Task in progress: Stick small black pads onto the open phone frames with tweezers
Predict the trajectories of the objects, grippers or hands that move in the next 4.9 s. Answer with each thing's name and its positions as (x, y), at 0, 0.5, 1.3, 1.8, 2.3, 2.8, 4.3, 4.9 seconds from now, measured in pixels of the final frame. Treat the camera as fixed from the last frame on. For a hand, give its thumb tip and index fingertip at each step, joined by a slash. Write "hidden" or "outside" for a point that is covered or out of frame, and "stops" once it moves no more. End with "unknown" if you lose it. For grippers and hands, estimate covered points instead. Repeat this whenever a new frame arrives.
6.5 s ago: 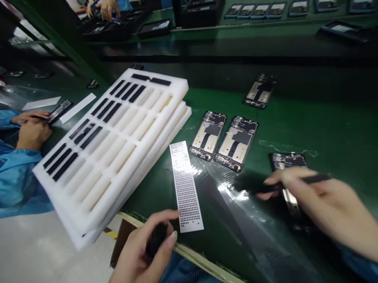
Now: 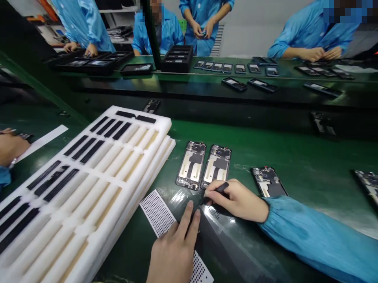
black tweezers: (215, 193) (259, 232) (263, 232) (275, 188) (248, 208) (246, 209) (293, 199) (232, 268)
stack of black plastic parts: hidden hidden (211, 252) (168, 237) hidden hidden (177, 264) hidden
white sheet of black dot pads: (172, 234) (172, 220) (172, 220) (172, 220) (172, 220) (172, 220) (172, 220) (176, 242)
right hand: (205, 193)/(205, 200) (259, 227)/(229, 217) (253, 223)/(234, 222) (267, 184)/(252, 194) (242, 205)/(234, 212) (239, 207)/(232, 216) (277, 201)/(264, 206) (226, 273)/(215, 278)

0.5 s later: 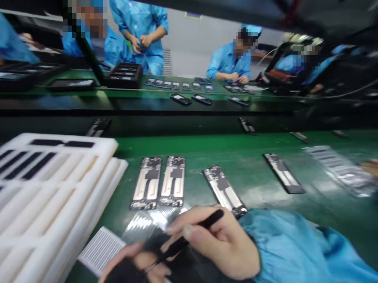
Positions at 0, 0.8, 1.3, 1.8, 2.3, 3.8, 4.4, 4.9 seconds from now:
black tweezers: (189, 237) (197, 234) (212, 187) (203, 211) (202, 213) (222, 193) (193, 282) outside
stack of black plastic parts: hidden (156, 280) outside hidden hidden outside hidden hidden
white sheet of black dot pads: (105, 253) (105, 253) (105, 253) (105, 253) (105, 253) (105, 253) outside (137, 282)
right hand: (187, 232)/(167, 233) (189, 229)/(176, 235) (206, 186)/(200, 198) (197, 210)/(193, 220) (195, 213)/(192, 225) (214, 198)/(207, 206) outside outside

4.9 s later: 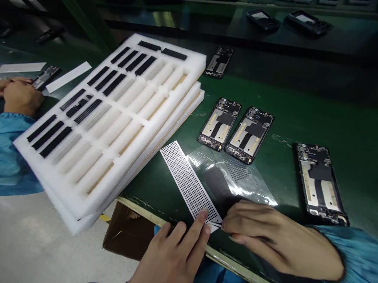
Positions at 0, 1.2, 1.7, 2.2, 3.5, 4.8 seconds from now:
black tweezers: (227, 226) outside (361, 142) outside outside hidden
white sheet of black dot pads: (190, 187) (197, 157) stops
open phone frame: (320, 184) (320, 184) (320, 184) (320, 184) (332, 180) outside
right hand: (235, 237)/(222, 241) outside/(352, 143) (357, 134)/(329, 149) (374, 142)/(350, 138) (376, 139)/(357, 145) (292, 69)/(293, 66)

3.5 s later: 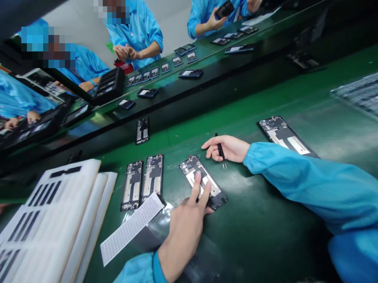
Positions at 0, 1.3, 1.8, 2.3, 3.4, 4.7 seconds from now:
black tweezers: (220, 150) hidden hidden hidden (110, 239) (167, 203)
stack of black plastic parts: hidden hidden outside (139, 249) (92, 265) hidden
white sheet of black dot pads: (132, 229) (132, 229) (132, 229) (139, 263) (121, 250) (121, 250)
open phone frame: (203, 183) (186, 127) stops
open phone frame: (142, 130) (142, 130) (184, 139) (188, 186) stops
right hand: (207, 143)/(204, 151) (156, 129)/(159, 125) (170, 140)/(181, 147) unknown

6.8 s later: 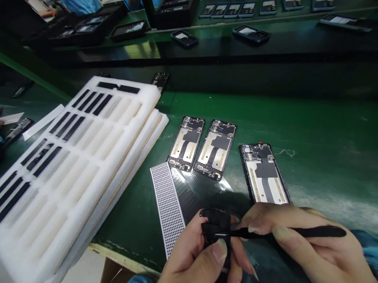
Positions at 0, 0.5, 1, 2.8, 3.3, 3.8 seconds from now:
black tweezers: (281, 233) (282, 243) (223, 272) (284, 138) (303, 140) (327, 136)
white sheet of black dot pads: (169, 211) (169, 211) (174, 217) (161, 184) stops
open phone frame: (265, 177) (265, 177) (265, 177) (265, 177) (265, 177) (273, 175)
left hand: (230, 244)/(238, 224) (212, 231)/(218, 205) outside/(186, 282) unknown
right hand: (276, 232)/(255, 230) (278, 231)/(256, 229) (216, 275)/(199, 276) (276, 134)/(274, 155) (293, 137)/(277, 138) (326, 126)/(304, 135)

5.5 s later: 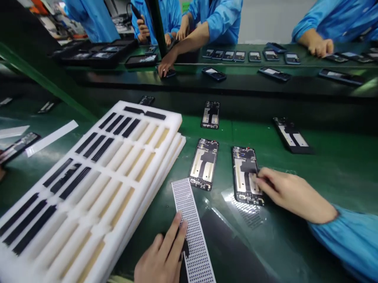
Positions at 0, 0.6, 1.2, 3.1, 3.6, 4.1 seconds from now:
black tweezers: (260, 178) (330, 171) (273, 208) hidden (306, 204) (326, 219)
stack of black plastic parts: (185, 250) (181, 236) hidden (199, 247) hidden hidden
white sheet of black dot pads: (193, 232) (191, 232) (190, 227) (190, 218) stops
open phone frame: (247, 175) (296, 164) (261, 258) stops
left hand: (171, 245)/(184, 223) (174, 237)/(180, 217) (193, 245)/(208, 223) (191, 235)/(204, 216) (266, 246)/(267, 226) (263, 242)/(279, 227)
right hand: (254, 179)/(261, 184) (307, 173)/(317, 183) (276, 188)/(254, 204) unknown

